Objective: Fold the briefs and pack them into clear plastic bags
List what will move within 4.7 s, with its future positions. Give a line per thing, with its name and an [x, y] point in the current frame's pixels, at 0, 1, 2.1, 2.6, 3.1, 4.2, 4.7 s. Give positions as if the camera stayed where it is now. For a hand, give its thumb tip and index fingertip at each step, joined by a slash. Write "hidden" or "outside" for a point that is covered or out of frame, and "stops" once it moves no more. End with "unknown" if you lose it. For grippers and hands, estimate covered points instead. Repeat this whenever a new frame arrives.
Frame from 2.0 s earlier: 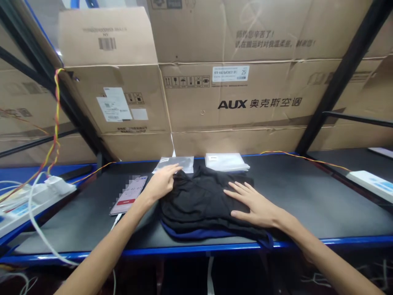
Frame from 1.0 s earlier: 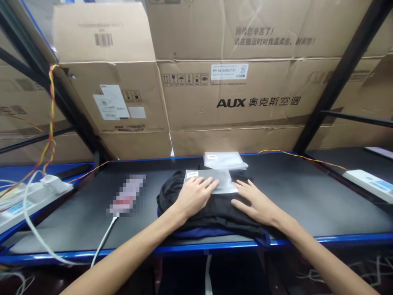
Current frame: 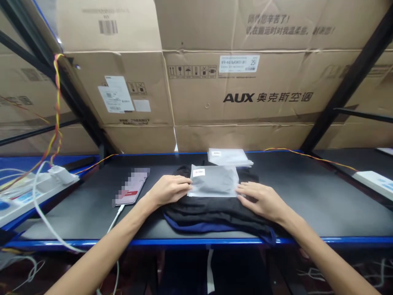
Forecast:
clear plastic bag with white label: [213, 181] [216, 178] [212, 179] [212, 177] [216, 176] [213, 174] [226, 156]
black briefs: [214, 180] [216, 176] [213, 178] [213, 177] [217, 186] [210, 198] [209, 198]
left hand: [188, 189]/[192, 191] [190, 189]/[193, 190] [186, 183]/[191, 187] [183, 179]/[195, 178] [213, 190]/[220, 175] [201, 209]/[213, 209] [197, 211]/[214, 204]
right hand: [241, 197]/[234, 192] [199, 195]/[198, 196] [230, 194]/[225, 192] [242, 192]/[237, 191] [240, 195]/[234, 194] [237, 187]/[225, 183] [245, 163]/[238, 161]

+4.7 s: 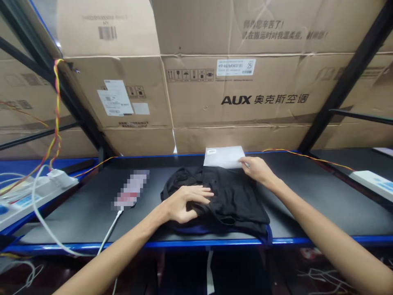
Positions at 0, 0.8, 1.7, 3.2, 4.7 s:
black briefs: [208, 199] [224, 188] [222, 186] [218, 190] [212, 192]
left hand: [196, 212]/[213, 206] [213, 194]/[221, 181] [212, 191]/[219, 185] [201, 185]/[201, 180] [179, 176]/[180, 172]
right hand: [244, 164]/[237, 162] [240, 192]/[231, 186] [250, 196]/[241, 184] [256, 196]/[242, 186] [250, 199]/[241, 187]

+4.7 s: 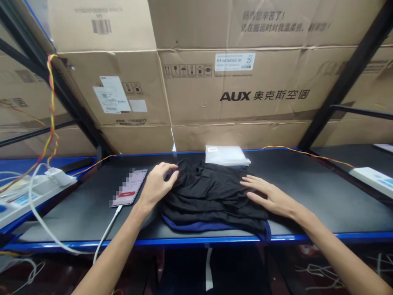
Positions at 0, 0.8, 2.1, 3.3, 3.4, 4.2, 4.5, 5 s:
left hand: [177, 173]/[179, 169] [166, 202]/[173, 206] [201, 165]/[203, 161] [207, 201]/[207, 177] [208, 201]/[208, 176] [207, 202]/[208, 179] unknown
right hand: [248, 196]/[239, 184] [266, 207]/[252, 205] [250, 169]/[243, 169] [225, 201]/[220, 181] unknown

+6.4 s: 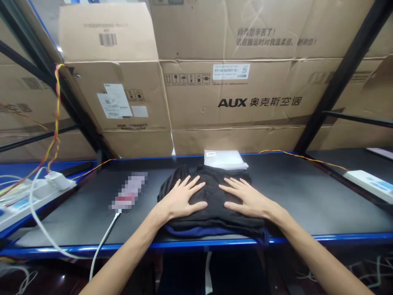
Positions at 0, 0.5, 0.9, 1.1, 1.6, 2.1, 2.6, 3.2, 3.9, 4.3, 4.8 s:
black briefs: [214, 194] [214, 194] [214, 194] [214, 194] [214, 194] [214, 194] [214, 194] [214, 198] [215, 204] [214, 207] [215, 208]

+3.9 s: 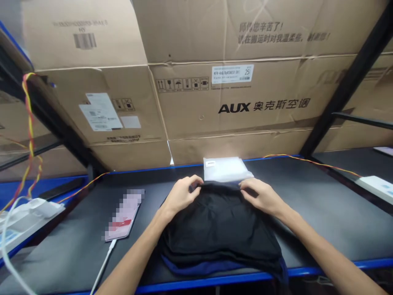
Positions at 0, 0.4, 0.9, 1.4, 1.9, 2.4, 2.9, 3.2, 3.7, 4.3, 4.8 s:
black briefs: [219, 217] [219, 221] [220, 223] [221, 223] [215, 224] [218, 212] [216, 210] [210, 209] [211, 206] [219, 207] [229, 208]
left hand: [199, 189]/[203, 186] [200, 205]/[203, 203] [198, 203]/[202, 203] [197, 206]/[202, 200] [178, 256]/[182, 241] [182, 202]/[184, 202] [177, 201]/[173, 194] [173, 210]/[163, 207] [178, 209]/[175, 197] [198, 198]/[196, 182] [224, 212]/[223, 198]
right hand: [244, 191]/[240, 191] [244, 207]/[237, 202] [249, 213]/[238, 207] [247, 212]/[238, 208] [256, 236]/[248, 229] [258, 212]/[252, 210] [257, 208]/[256, 202] [241, 216]/[236, 209] [213, 238]/[203, 215] [236, 215]/[229, 201] [244, 214]/[236, 199]

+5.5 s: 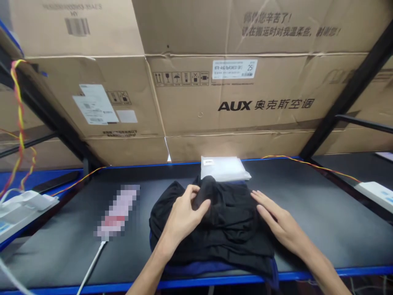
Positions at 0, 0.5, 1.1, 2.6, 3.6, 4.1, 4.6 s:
clear plastic bag with white label: [223, 169] [223, 169] [223, 169] [206, 184] [204, 183] [210, 186] [209, 185]
black briefs: [229, 206] [241, 212] [237, 213] [238, 214] [243, 215] [220, 218] [218, 219]
left hand: [207, 200]/[204, 194] [252, 243]/[255, 218] [204, 227]/[206, 202] [193, 207]/[200, 201] [191, 202]/[196, 199] [196, 207]/[204, 200] [195, 205]/[200, 202]
right hand: [257, 210]/[249, 196] [261, 214]/[253, 202] [238, 229]/[226, 206] [241, 228]/[226, 205] [248, 222]/[233, 206] [225, 240]/[207, 212] [228, 242]/[207, 217]

